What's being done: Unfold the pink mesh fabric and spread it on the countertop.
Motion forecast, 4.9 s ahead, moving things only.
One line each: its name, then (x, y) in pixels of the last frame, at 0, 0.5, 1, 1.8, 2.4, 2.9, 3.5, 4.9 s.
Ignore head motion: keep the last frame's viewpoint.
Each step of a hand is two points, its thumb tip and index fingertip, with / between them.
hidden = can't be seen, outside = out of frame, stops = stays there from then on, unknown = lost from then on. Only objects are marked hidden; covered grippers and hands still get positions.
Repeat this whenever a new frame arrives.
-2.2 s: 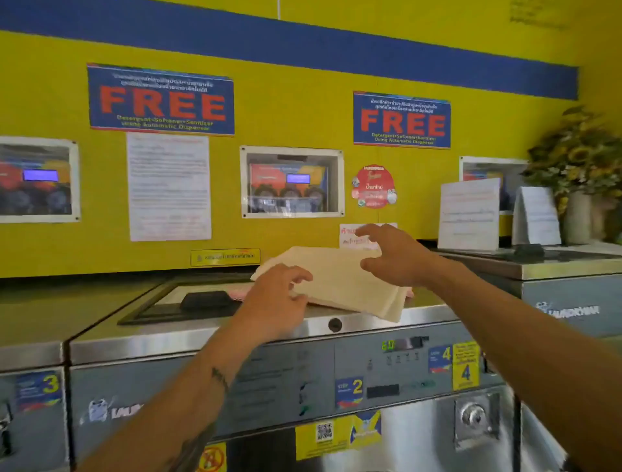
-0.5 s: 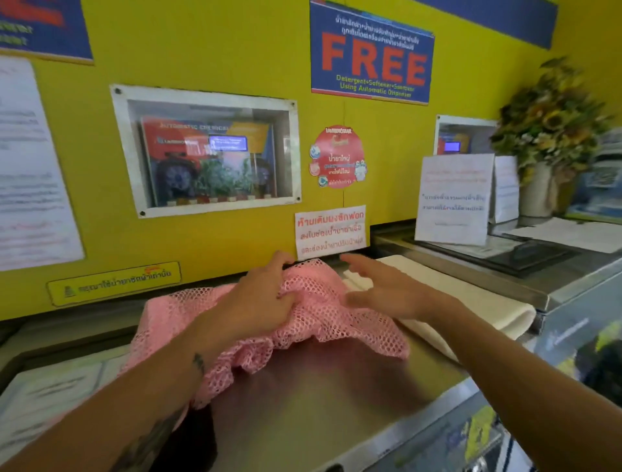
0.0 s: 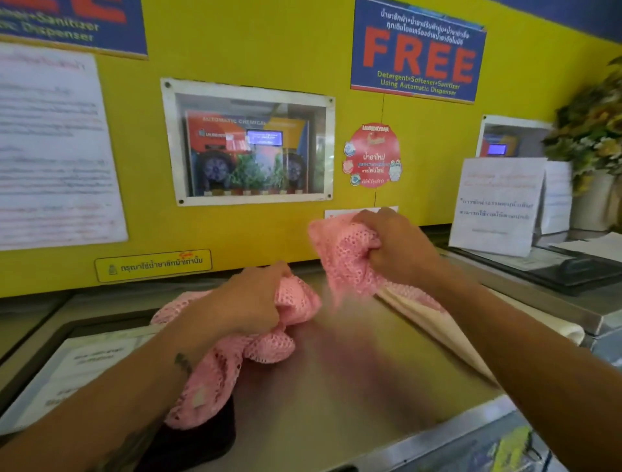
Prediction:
pink mesh laundry bag: (238, 341) (297, 311) (278, 310) (211, 302) (213, 299) (214, 294) (252, 320) (224, 315)
pink mesh laundry bag: (352, 258) (450, 296) (387, 277) stops
left hand: (283, 320)/(292, 269) (320, 336)/(320, 273) (271, 334)/(271, 278) (144, 293)/(155, 262) (225, 318)/(233, 287) (195, 251)/(218, 259) (195, 298)/(201, 284) (241, 323)/(219, 298)
right hand: (370, 253)/(350, 223) (437, 300)/(422, 268) (322, 308)/(307, 290) (278, 273)/(270, 256) (326, 255)/(314, 253) (290, 287)/(287, 291) (274, 304)/(266, 276) (316, 258)/(315, 256)

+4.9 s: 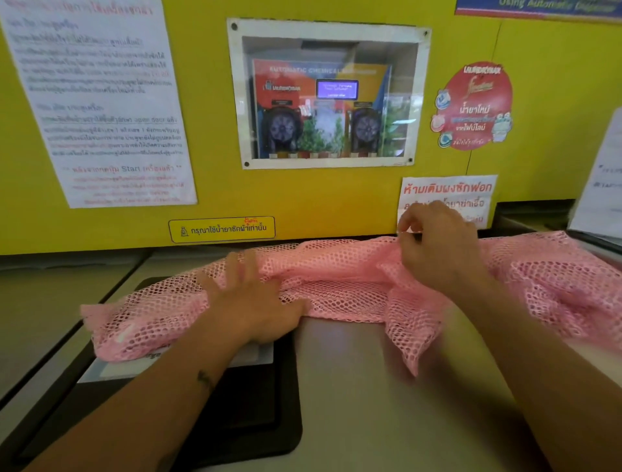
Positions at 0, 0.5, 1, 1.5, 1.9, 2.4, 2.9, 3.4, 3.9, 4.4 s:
pink mesh laundry bag: (287, 287) (267, 272) (274, 322) (263, 326) (245, 307) (246, 330) (227, 309) (193, 314) (210, 307) (246, 301)
left hand: (305, 299)/(282, 270) (255, 275)/(261, 231) (263, 238)/(284, 242) (278, 286)/(268, 279) (203, 226)/(219, 220) (249, 281)/(242, 279) (196, 240)/(183, 214) (302, 299)/(303, 292) (275, 261)/(280, 264) (248, 240)/(252, 239)
right hand: (395, 235)/(393, 232) (417, 242)/(404, 223) (439, 230)/(424, 220) (387, 242)/(377, 232) (376, 276)/(366, 251) (372, 294)/(366, 275) (341, 293)/(324, 261) (377, 267)/(364, 269) (320, 306)/(323, 288) (409, 275)/(412, 277)

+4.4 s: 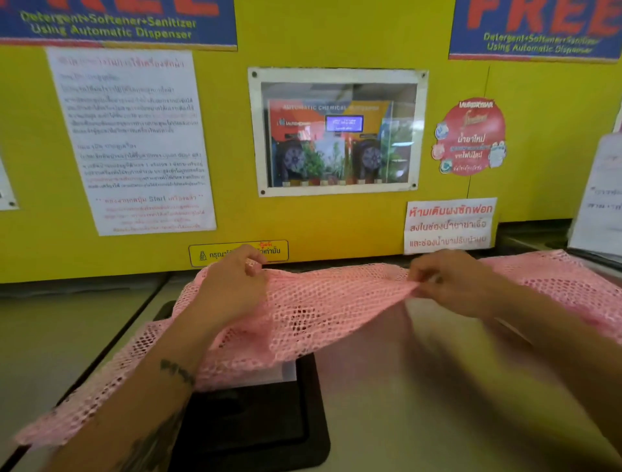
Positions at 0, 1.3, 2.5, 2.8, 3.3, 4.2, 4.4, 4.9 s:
pink mesh laundry bag: (267, 321) (352, 312) (322, 366) (319, 372) (317, 371) (283, 378) (291, 375) (334, 365)
left hand: (268, 263)/(272, 263) (200, 360)/(233, 337) (182, 310)/(182, 309) (186, 295)/(194, 273) (137, 289)/(157, 274) (215, 315)/(235, 287) (313, 314)/(329, 301) (408, 321)/(387, 291)
right hand: (420, 294)/(423, 296) (261, 365)/(246, 367) (222, 292)/(220, 274) (218, 337)/(223, 323) (208, 341)/(213, 322) (353, 386)/(368, 320) (402, 366)/(420, 310) (475, 357)/(474, 327)

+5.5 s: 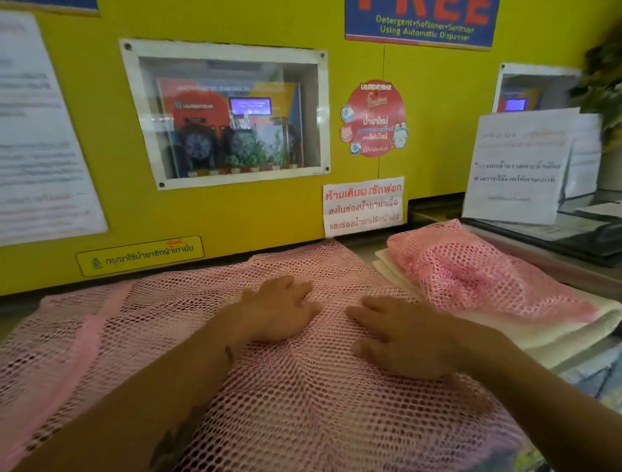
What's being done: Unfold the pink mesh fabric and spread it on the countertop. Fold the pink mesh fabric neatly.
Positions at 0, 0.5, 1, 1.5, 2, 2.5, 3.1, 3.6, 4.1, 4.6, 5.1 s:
pink mesh laundry bag: (272, 365) (251, 378) stops
pink mesh laundry bag: (476, 274) (476, 274) (476, 274) (476, 274) (480, 276) (456, 247) (206, 313) (194, 338) (182, 313) (140, 350) (136, 354)
left hand: (321, 300)/(312, 281) (164, 307)/(156, 288) (42, 398)/(42, 356) (126, 283)/(138, 269) (368, 236)/(372, 231) (373, 199)/(384, 202) (58, 242)/(84, 250) (106, 334)/(111, 326) outside (37, 416)/(69, 389) outside
right hand: (348, 345)/(341, 303) (293, 334)/(290, 291) (222, 358)/(242, 304) (306, 294)/(309, 246) (500, 283)/(466, 250) (461, 225)/(437, 208) (258, 252)/(248, 253) (244, 283)/(211, 294) (236, 230)/(225, 218) (160, 329)/(181, 328) (132, 288)/(163, 294)

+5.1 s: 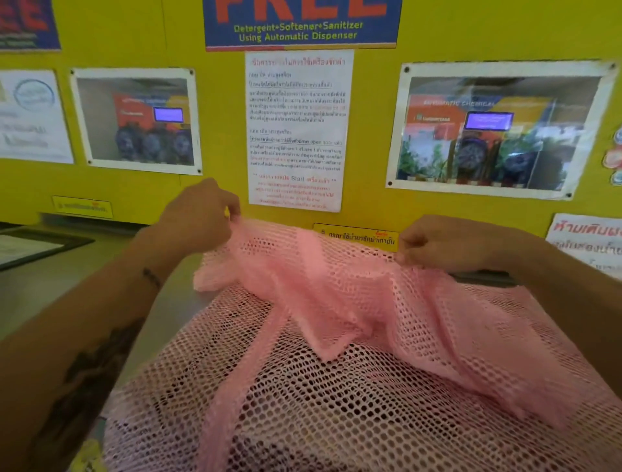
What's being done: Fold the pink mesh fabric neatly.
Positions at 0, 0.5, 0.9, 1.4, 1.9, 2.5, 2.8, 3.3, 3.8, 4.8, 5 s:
pink mesh laundry bag: (389, 311) (391, 320) (376, 320) (345, 323) (322, 337) (335, 324) (357, 335) (333, 369) (336, 376) (389, 359) (348, 339)
left hand: (220, 226)/(230, 219) (285, 306)/(303, 269) (209, 261)/(248, 255) (198, 290)/(207, 283) (174, 262)/(192, 261) (194, 278)/(192, 281) (248, 360)/(253, 304) (146, 337)/(173, 339) (249, 336)/(263, 319) (433, 359)/(436, 361) (485, 404)/(454, 319)
right hand: (390, 260)/(416, 272) (369, 262)/(353, 275) (392, 281)/(397, 280) (327, 255)/(315, 254) (244, 254)/(230, 267) (283, 308)/(263, 307) (294, 297)/(279, 282) (308, 315)/(294, 307) (317, 324)/(311, 321) (514, 297)/(508, 295) (540, 282)/(548, 284)

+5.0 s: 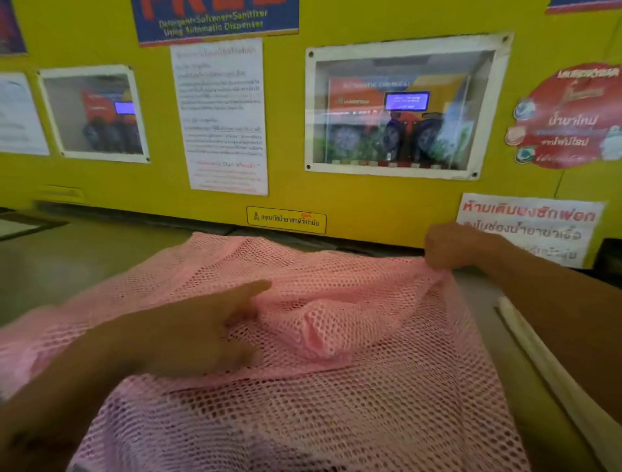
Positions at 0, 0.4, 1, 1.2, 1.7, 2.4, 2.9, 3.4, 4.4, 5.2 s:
pink mesh laundry bag: (262, 311) (243, 316) (280, 358) (310, 392) (250, 356) (208, 337) (204, 371) (217, 372) (274, 345) (282, 350)
left hand: (269, 354)/(282, 286) (292, 371)/(287, 355) (183, 431)/(203, 429) (176, 351)/(197, 349) (8, 347)/(21, 335) (22, 279)/(35, 283) outside/(13, 283) (129, 307)/(136, 283) (302, 322)/(289, 287) (475, 382)/(454, 393)
right hand: (428, 260)/(433, 261) (340, 321)/(324, 305) (392, 325)/(366, 323) (339, 318)/(309, 313) (268, 348)/(237, 324) (66, 381)/(87, 365) (117, 335)/(100, 337) (169, 323)/(174, 284) (419, 321)/(405, 293) (432, 278)/(442, 288)

